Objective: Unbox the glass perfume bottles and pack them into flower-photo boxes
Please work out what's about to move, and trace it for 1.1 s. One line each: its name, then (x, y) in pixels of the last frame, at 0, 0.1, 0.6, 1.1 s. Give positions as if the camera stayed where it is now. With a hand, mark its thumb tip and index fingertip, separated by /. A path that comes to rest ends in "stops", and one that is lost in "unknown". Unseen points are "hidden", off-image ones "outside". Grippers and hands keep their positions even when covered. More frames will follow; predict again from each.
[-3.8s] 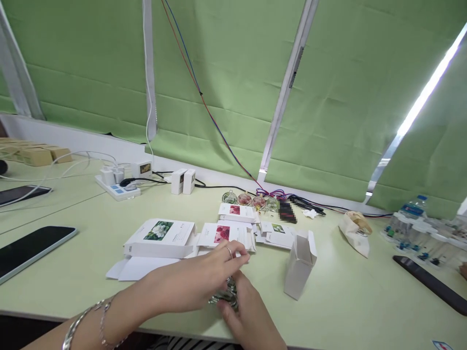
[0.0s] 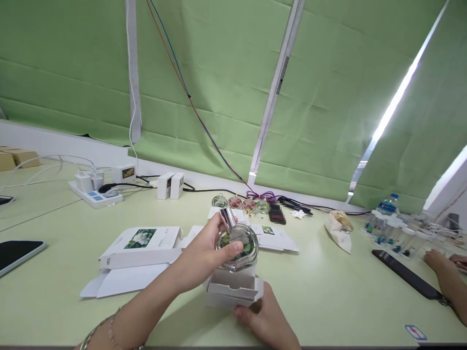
round green glass perfume bottle: (237, 248) (237, 251) (237, 282) (243, 280)
silver perfume cap: (228, 218) (229, 221) (237, 271) hidden
open white carton: (233, 290) (234, 289) (245, 285) (245, 285)
left hand: (244, 240)/(243, 219) (244, 246)/(242, 225) (237, 283)/(238, 283) (235, 276)/(236, 283)
right hand: (236, 310)/(230, 281) (236, 309)/(230, 280) (231, 304)/(229, 285) (232, 299)/(231, 285)

